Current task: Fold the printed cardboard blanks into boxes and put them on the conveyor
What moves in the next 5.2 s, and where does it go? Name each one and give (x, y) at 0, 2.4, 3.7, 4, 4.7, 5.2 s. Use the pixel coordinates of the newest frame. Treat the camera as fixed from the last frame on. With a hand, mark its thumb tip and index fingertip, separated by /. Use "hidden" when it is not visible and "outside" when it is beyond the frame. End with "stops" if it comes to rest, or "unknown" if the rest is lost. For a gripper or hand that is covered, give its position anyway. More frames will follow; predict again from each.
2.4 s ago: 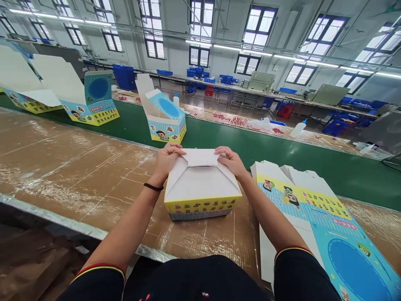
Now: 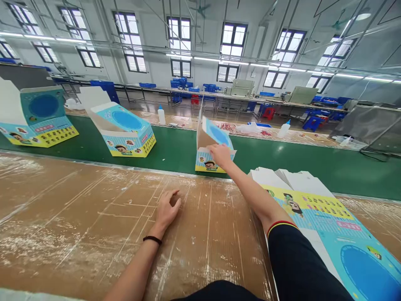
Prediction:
blue and yellow printed cardboard box: (215, 152) (157, 156) stops
blue and yellow printed cardboard box: (316, 230) (323, 248) (192, 174) (178, 194) (212, 213) (212, 206)
left hand: (178, 199)/(179, 193) (258, 218)/(254, 213) (112, 135)/(85, 119) (109, 154)/(148, 137) (174, 176)/(191, 164) (193, 179)/(186, 167)

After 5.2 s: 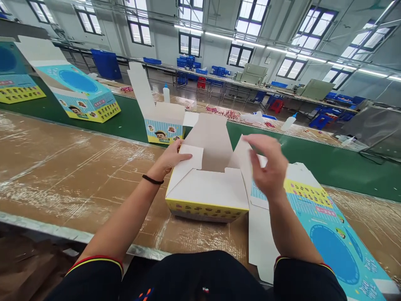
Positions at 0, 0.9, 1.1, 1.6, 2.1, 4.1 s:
blue and yellow printed cardboard box: (209, 180) (205, 183) (204, 184) (202, 185) (186, 186) (176, 119)
blue and yellow printed cardboard box: (302, 217) (302, 217) (302, 217) (302, 217) (302, 217) (282, 217)
left hand: (194, 156)/(188, 145) (196, 168)/(196, 148) (196, 171)/(196, 149) (201, 169)/(201, 147) (179, 160)/(180, 150) (240, 195)/(239, 194)
right hand: (245, 149)/(236, 138) (215, 172)/(212, 152) (216, 174)/(211, 152) (223, 148)/(223, 144) (220, 170)/(216, 177) (315, 196)/(325, 201)

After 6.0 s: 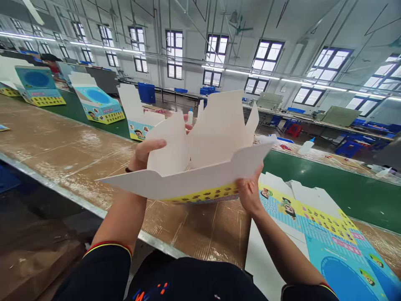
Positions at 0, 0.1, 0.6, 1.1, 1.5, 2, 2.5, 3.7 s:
blue and yellow printed cardboard box: (200, 163) (202, 166) (216, 187) (214, 187) (212, 188) (211, 193) (211, 193) (192, 195)
left hand: (169, 139)/(186, 120) (189, 147)/(200, 129) (182, 153)/(203, 151) (204, 168)/(199, 156) (202, 167)/(200, 153) (206, 176)/(206, 165) (210, 179)/(211, 161) (188, 168)/(185, 159)

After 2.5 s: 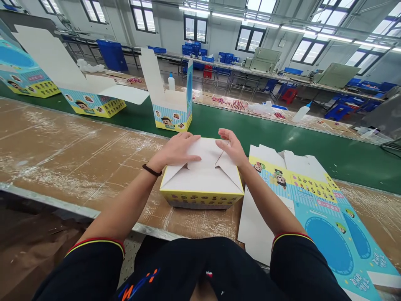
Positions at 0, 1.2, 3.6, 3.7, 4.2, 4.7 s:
blue and yellow printed cardboard box: (202, 173) (181, 178) (173, 109) stops
blue and yellow printed cardboard box: (294, 205) (294, 205) (283, 196) (288, 189) hidden (159, 126)
left hand: (200, 159)/(200, 139) (173, 149)/(169, 138) (233, 174)/(229, 172) (230, 170)/(225, 168) unknown
right hand: (213, 144)/(216, 131) (217, 169)/(219, 177) (329, 174)/(333, 183) (338, 167)/(340, 175) (297, 128)/(299, 131) (201, 190)/(220, 128)

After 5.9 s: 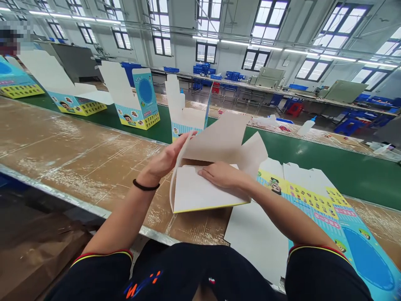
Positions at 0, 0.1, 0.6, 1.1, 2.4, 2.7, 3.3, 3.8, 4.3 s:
blue and yellow printed cardboard box: (213, 171) (211, 170) (206, 168) (205, 171) (198, 174) (182, 174) (224, 124) (185, 117) (185, 117)
blue and yellow printed cardboard box: (291, 219) (291, 219) (291, 219) (291, 219) (291, 219) (291, 219) (291, 219) (291, 219) (282, 224)
left hand: (178, 146)/(199, 135) (193, 148)/(192, 135) (188, 152)/(182, 145) (184, 151)/(187, 151) (186, 151)/(181, 140) (160, 142)/(159, 136) (185, 169)/(185, 165) (180, 168)/(179, 165) (227, 191)/(227, 188)
right hand: (197, 172)/(205, 184) (194, 171)/(202, 183) (246, 132)/(238, 126) (218, 151)/(213, 149) unknown

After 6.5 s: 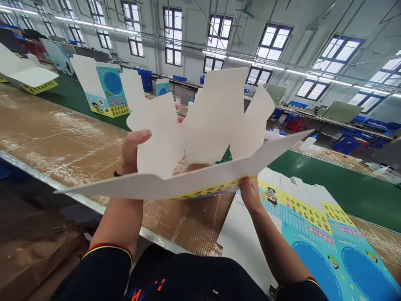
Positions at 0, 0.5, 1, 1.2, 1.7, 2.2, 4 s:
blue and yellow printed cardboard box: (197, 150) (248, 155) (223, 176) (215, 172) (214, 169) (215, 176) hidden
left hand: (156, 128)/(178, 107) (228, 143)/(230, 128) (202, 151)/(203, 147) (204, 160)/(196, 149) (195, 153)/(190, 146) (192, 151)/(193, 154) (186, 170)/(185, 165)
right hand: (243, 176)/(251, 147) (260, 167)/(259, 175) (197, 179)/(200, 187) (193, 175)/(191, 178) (248, 144)/(250, 132) (225, 154)/(220, 155) unknown

